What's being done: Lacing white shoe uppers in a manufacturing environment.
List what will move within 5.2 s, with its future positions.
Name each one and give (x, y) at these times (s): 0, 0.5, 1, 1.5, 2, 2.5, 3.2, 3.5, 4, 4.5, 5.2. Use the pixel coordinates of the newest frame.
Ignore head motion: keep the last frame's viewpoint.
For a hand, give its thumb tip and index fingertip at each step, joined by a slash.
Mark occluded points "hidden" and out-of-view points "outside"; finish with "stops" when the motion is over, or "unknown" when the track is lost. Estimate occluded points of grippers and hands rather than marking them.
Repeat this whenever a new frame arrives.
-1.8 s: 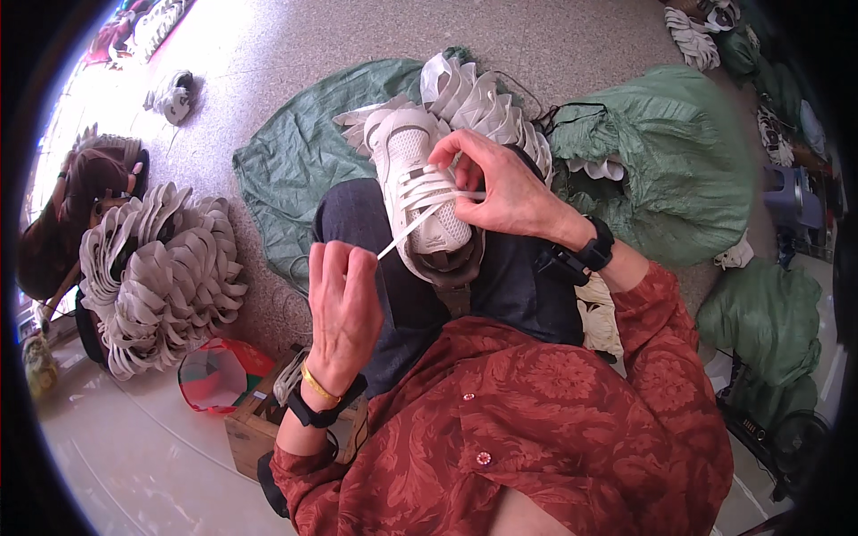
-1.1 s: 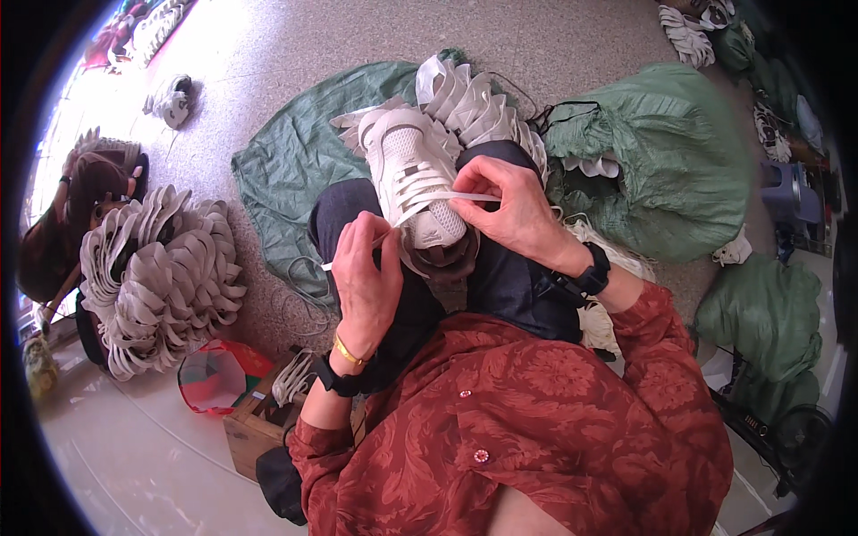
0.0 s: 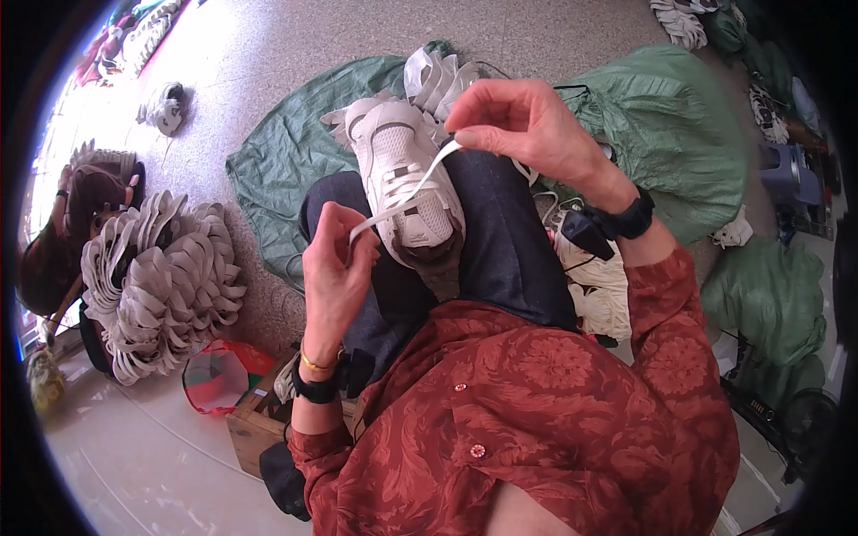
white shoelace: (409, 193) (404, 199) (412, 200) (433, 196) (413, 180) (411, 178) (409, 177) (410, 175) (408, 174) (405, 161) (402, 170)
left hand: (370, 230)/(363, 229) (347, 254)/(343, 256) (346, 242)/(341, 247) (390, 231)/(386, 235) (416, 236)/(404, 233) (398, 218)/(384, 210) (398, 215)/(388, 209) (398, 215)/(387, 209) (394, 215)/(388, 209) (394, 197)/(388, 191) (384, 199)/(378, 197)
right hand: (460, 135)/(451, 128) (399, 103)/(394, 91) (472, 199)/(499, 192) (564, 145)/(571, 177) (429, 230)/(419, 221) (437, 204)/(445, 200) (440, 200)/(447, 200) (433, 203)/(439, 199) (419, 206)/(425, 202) (419, 182)/(424, 185) (417, 185)/(423, 178)

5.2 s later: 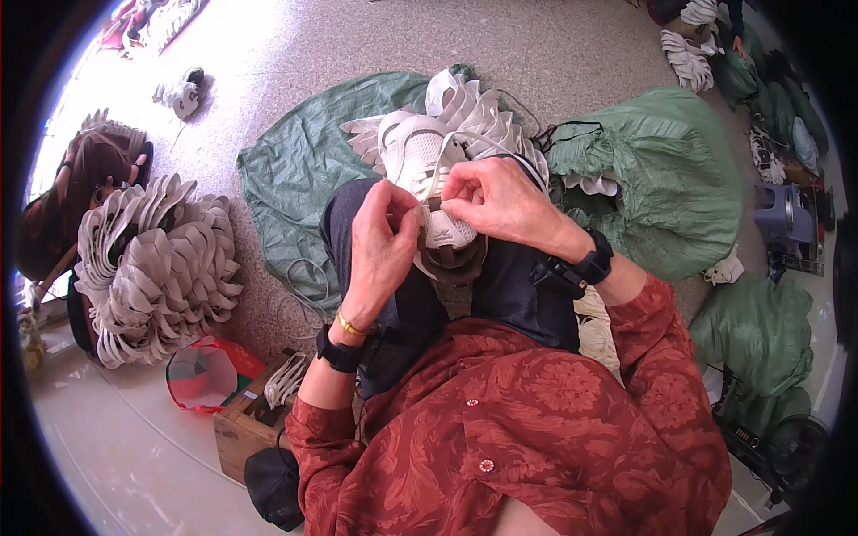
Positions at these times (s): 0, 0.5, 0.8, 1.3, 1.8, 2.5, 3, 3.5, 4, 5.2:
white shoelace: (434, 184) (420, 206) (415, 207) (425, 196) (438, 193) (449, 184) (411, 199) (406, 211) (410, 214) (423, 195)
left hand: (413, 210)/(407, 207) (248, 271)/(249, 274) (215, 323)/(215, 325) (349, 239)/(343, 231) (394, 231)/(388, 224) (439, 184)/(428, 182) (329, 189)/(353, 198) (287, 212)/(328, 220) (355, 253)/(337, 228) (413, 230)/(404, 233)
right hand: (448, 200)/(453, 195) (480, 194)/(477, 188) (455, 179)/(443, 169) (454, 192)/(457, 182) (496, 192)/(495, 185) (514, 203)/(513, 195) (536, 184)/(520, 172) (496, 208)/(493, 196) (437, 239)/(434, 230) (464, 260)/(462, 236)

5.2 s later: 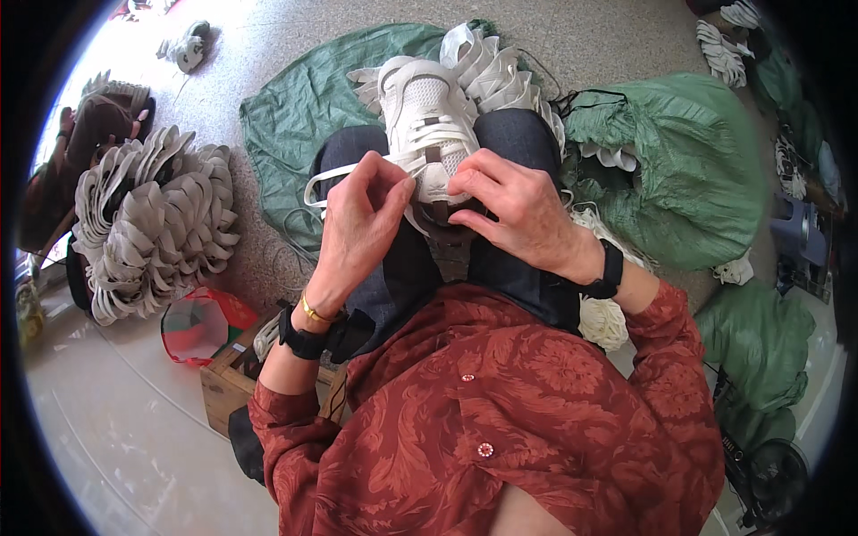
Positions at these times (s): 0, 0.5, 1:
right hand: (460, 219)/(460, 192) (461, 198)/(448, 183) (470, 197)/(454, 179)

